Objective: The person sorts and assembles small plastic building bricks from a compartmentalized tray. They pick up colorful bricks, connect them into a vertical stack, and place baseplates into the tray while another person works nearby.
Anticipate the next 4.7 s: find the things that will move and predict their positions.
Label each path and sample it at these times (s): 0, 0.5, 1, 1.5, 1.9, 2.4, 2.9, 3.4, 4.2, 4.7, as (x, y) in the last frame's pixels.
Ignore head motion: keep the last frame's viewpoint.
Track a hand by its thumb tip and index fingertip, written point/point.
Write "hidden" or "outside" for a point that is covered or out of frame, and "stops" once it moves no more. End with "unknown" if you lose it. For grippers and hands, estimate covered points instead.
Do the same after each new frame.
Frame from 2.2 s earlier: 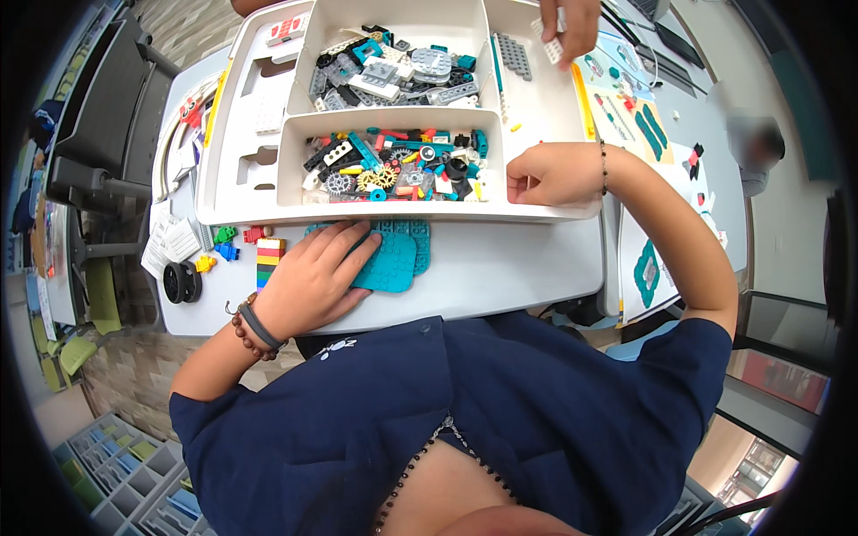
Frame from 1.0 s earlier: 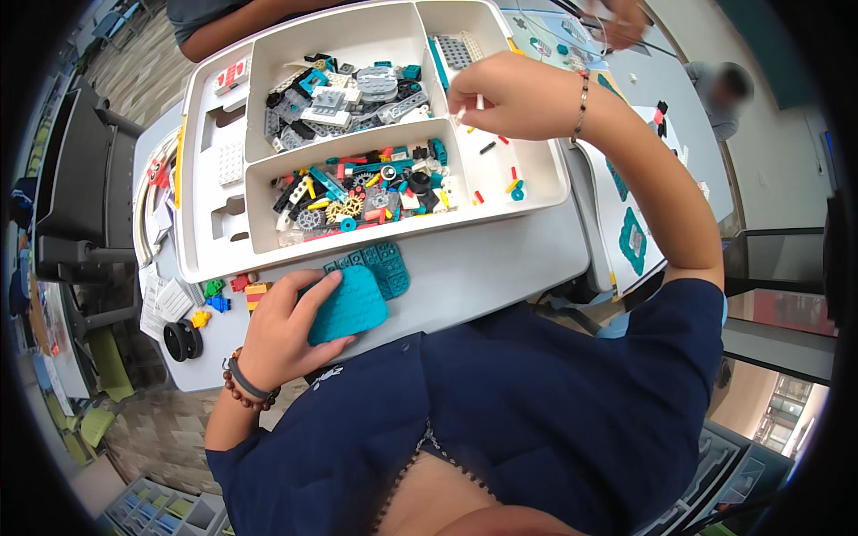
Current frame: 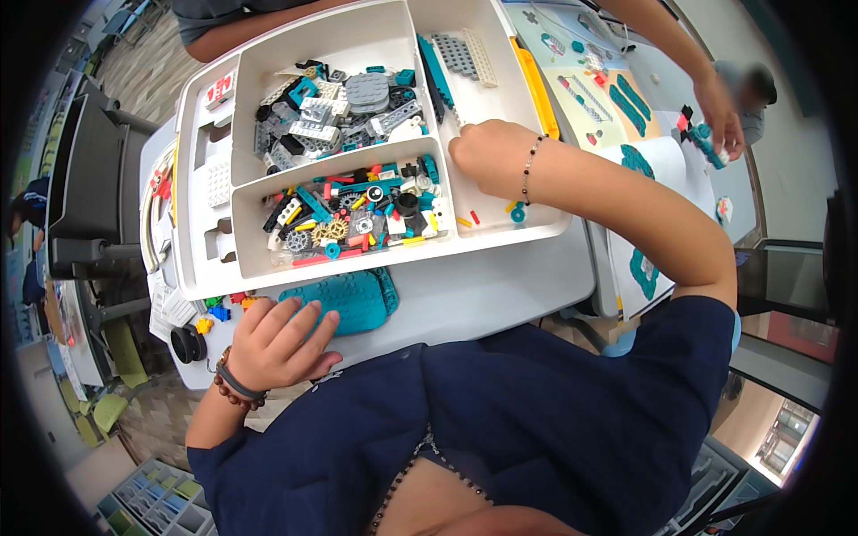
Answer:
left hand: (337, 350)/(331, 316) (313, 325)/(314, 300) (475, 160)/(493, 144) (489, 176)/(488, 172) (463, 215)/(463, 208) (461, 211)/(457, 206) (463, 196)/(473, 183) (342, 211)/(343, 200) (267, 300)/(266, 281) (383, 270)/(403, 249)
right hand: (491, 168)/(481, 160) (477, 161)/(478, 142) (564, 105)/(545, 89) (650, 244)/(644, 225) (643, 242)/(638, 221) (639, 235)/(631, 208) (597, 134)/(591, 118) (531, 191)/(519, 183) (515, 199)/(511, 200) (439, 155)/(431, 139)

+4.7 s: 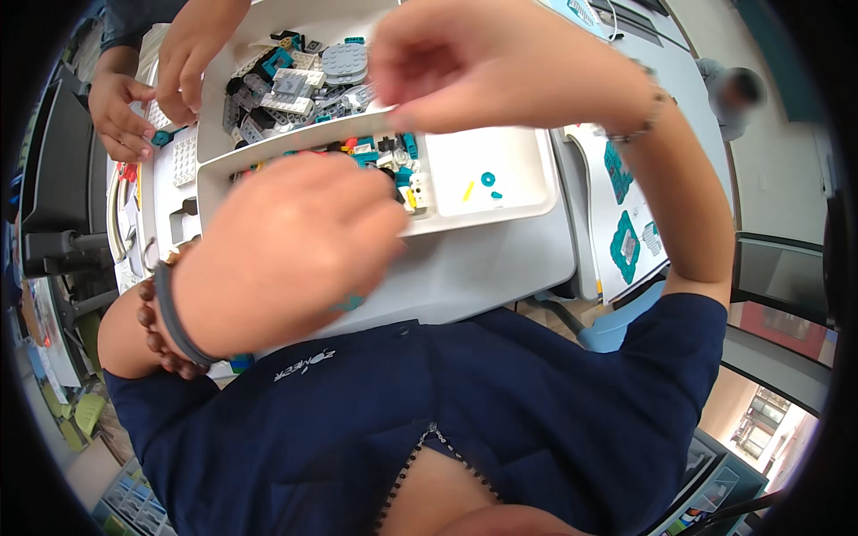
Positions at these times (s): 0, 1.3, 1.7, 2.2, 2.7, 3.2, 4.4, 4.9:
teal rounded baseplate: (346, 303) (346, 303) (346, 303) (346, 303) (265, 327) (254, 339) (264, 339) (266, 343)
left hand: (359, 250)/(381, 226) (286, 211)/(283, 191) (249, 317)/(240, 297) (290, 335)/(267, 271) (291, 334)/(269, 282) (284, 351)/(259, 299) (273, 370)/(239, 315) (259, 379)/(216, 318)
right hand: (424, 125)/(415, 109) (495, 178)/(507, 169) (502, 167)/(503, 166) (497, 162)/(493, 159) (510, 161)/(500, 159) (497, 124)/(493, 105) (485, 134)/(476, 125) (536, 129)/(526, 107)

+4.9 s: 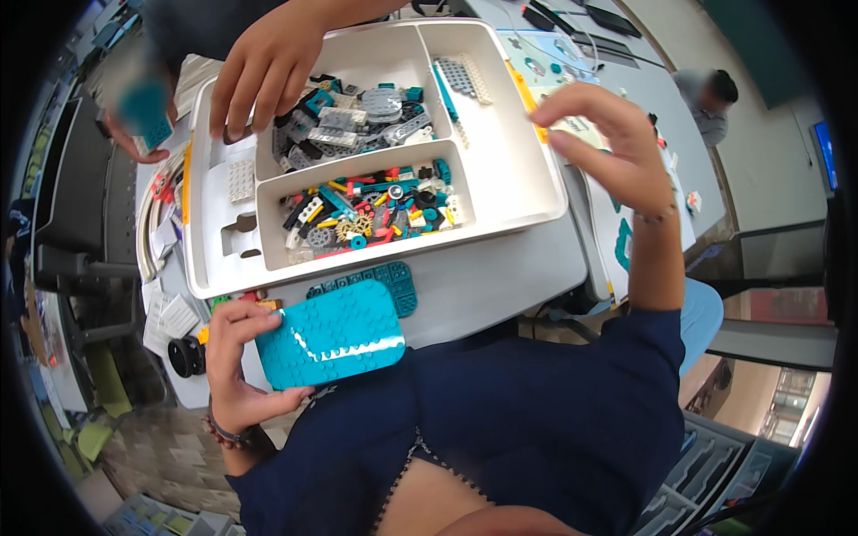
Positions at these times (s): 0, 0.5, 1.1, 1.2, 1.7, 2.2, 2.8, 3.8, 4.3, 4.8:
teal rounded baseplate: (331, 335) (469, 131) (535, 121) (539, 108) (552, 118) (480, 167) (484, 178) stops
teal rounded baseplate: (379, 283) (379, 283) (379, 283) (379, 283) (379, 283) (379, 283) (379, 283) (529, 79) (448, 89) (446, 89)
bunch of long black, teal and white plates: (446, 100) (446, 100) (446, 100) (449, 99) (462, 92) (408, 46) (184, 367) (202, 325) (229, 298) (225, 317)
left hand: (310, 384)/(274, 320) (419, 178)/(438, 80) (437, 119)/(449, 105) (452, 112)/(465, 103) (479, 87)/(482, 75) outside (98, 339)/(122, 327) (136, 254)/(174, 247) (156, 247)/(209, 215) (157, 274)/(198, 242)
right hand: (547, 143)/(538, 128) (533, 134)/(494, 102) (546, 101)/(528, 78) (551, 89)/(533, 68) (576, 92)/(566, 80) (460, 130)/(454, 123) (443, 201)/(429, 175) (546, 71)/(537, 46) (458, 81)/(444, 63) (489, 107)/(429, 62)

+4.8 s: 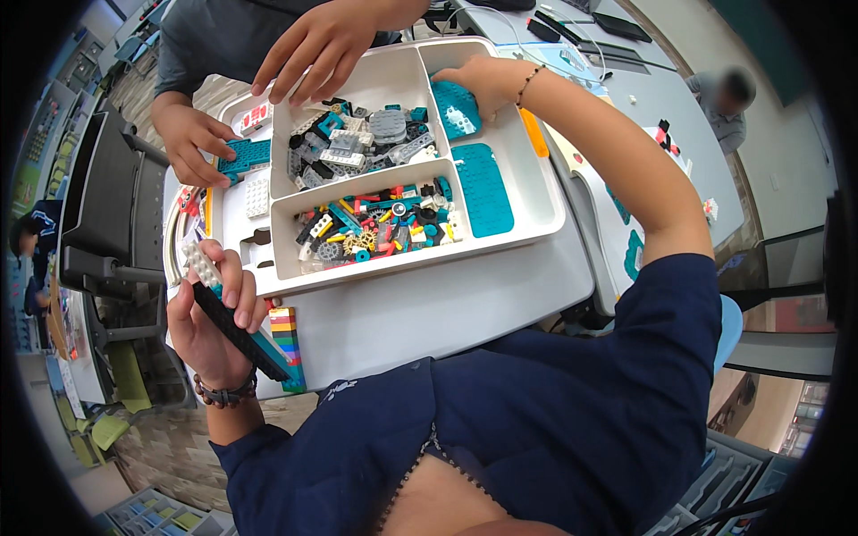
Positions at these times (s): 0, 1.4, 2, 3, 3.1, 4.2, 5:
bunch of long black, teal and white plates: (239, 316) (267, 294) (312, 292) (217, 349) (216, 347) stops
gray wedge plate: hidden (492, 83) (355, 264) (209, 298) (208, 297) stops
left hand: (180, 276)/(217, 251) (236, 252)/(258, 216) (359, 303)/(364, 250) (194, 312)/(204, 292) (194, 311)/(203, 291) (187, 303)/(196, 284) (188, 303)/(198, 285)
right hand: (497, 123)/(439, 81) (510, 105)/(481, 76) (415, 303)/(339, 284) (244, 148)/(228, 121) (245, 147)/(229, 120) (268, 170)/(242, 133) (262, 167)/(250, 136)

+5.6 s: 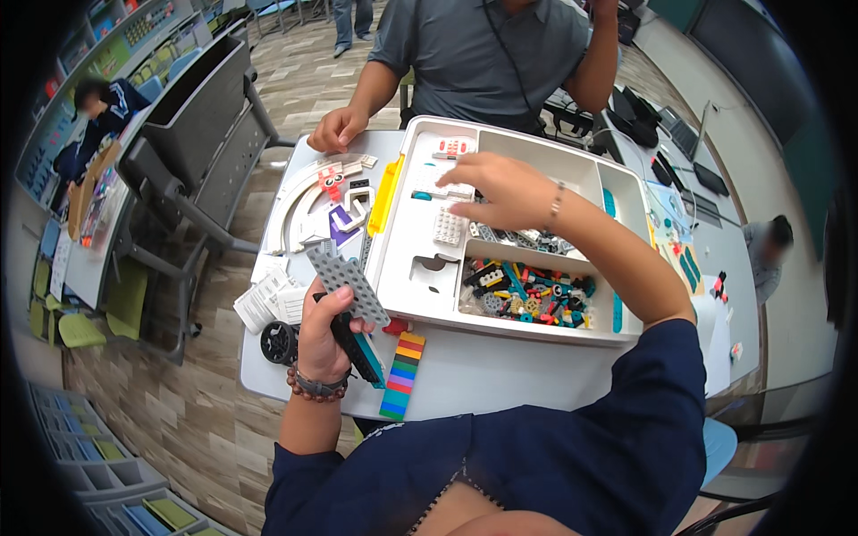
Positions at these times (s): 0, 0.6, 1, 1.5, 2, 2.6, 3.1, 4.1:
teal rounded baseplate: (609, 204) (609, 204) (598, 214) (592, 210) (596, 206) (605, 228) (599, 222) (592, 224)
bunch of long black, teal and white plates: (355, 346) (350, 343) (356, 377) (364, 369) (350, 380) (364, 377) stops
gray wedge plate: (346, 281) (333, 280) (331, 317) (340, 309) (322, 321) (339, 313) stops
white narrow plate: hidden hidden hidden hidden hidden hidden (587, 228) (587, 186)
left hand: (341, 283)/(355, 281) (327, 281)/(336, 268) (328, 316)/(332, 304) (337, 308)/(338, 298) (319, 322)/(324, 303) (337, 313)/(339, 301) stops
right hand: (460, 207)/(450, 181) (621, 240)/(618, 204) (602, 235)/(593, 190) (601, 215)/(590, 175) (614, 194)/(606, 159) (609, 219)/(606, 199) (591, 253)/(594, 226) (589, 207)/(597, 180)

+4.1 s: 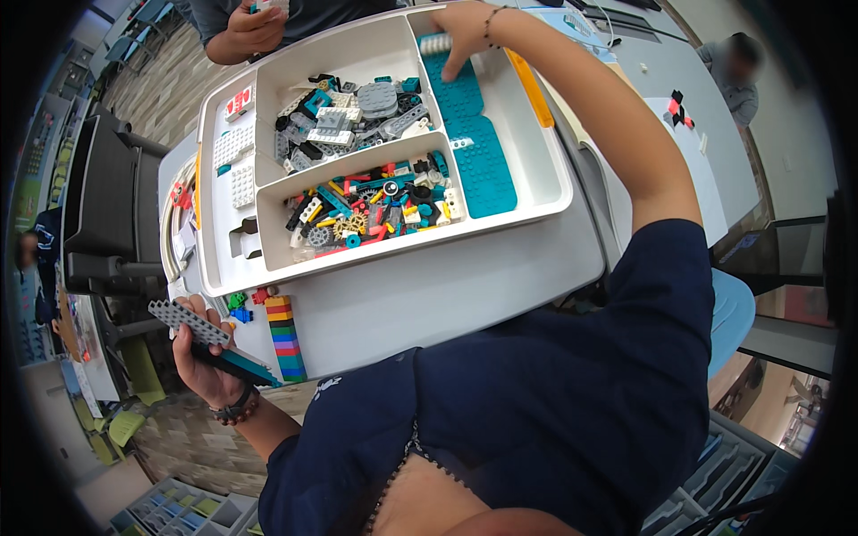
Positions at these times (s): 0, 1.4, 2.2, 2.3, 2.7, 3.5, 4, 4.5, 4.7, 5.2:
teal rounded baseplate: (484, 170) (487, 178) (445, 141) (397, 168) (284, 245) (310, 271) (328, 272) (327, 273) (326, 276) (326, 283)
teal rounded baseplate: (453, 83) (475, 140) (496, 132) (474, 148) (397, 203) (387, 265) (385, 284) (382, 290) (373, 294) (345, 313)
bunch of long black, teal and white plates: (235, 362) (355, 317) hidden hidden hidden hidden hidden hidden hidden hidden
gray wedge plate: (189, 322) (375, 308) (412, 306) stops
white narrow plate: (434, 44) (458, 83) (637, 72) (629, 84) (600, 91) (600, 91) (595, 109) (572, 112) (578, 141) (589, 228)
left hand: (183, 325)/(186, 308) (381, 328)/(371, 298) (391, 286)/(326, 195) (386, 277)/(287, 140) (374, 288)/(253, 211) (358, 303)/(302, 254) (368, 368)/(309, 257) (356, 381)/(299, 264) (350, 381)/(302, 262) (309, 371)/(288, 275)
right hand: (445, 66)/(447, 32) (468, 123)/(470, 93) (554, 103)/(558, 40) (537, 118)/(551, 39) (491, 133)/(522, 34) (472, 178)/(486, 97) (486, 151)/(494, 112) (484, 149)/(487, 121) (506, 178)/(478, 119) (469, 231)/(456, 180)

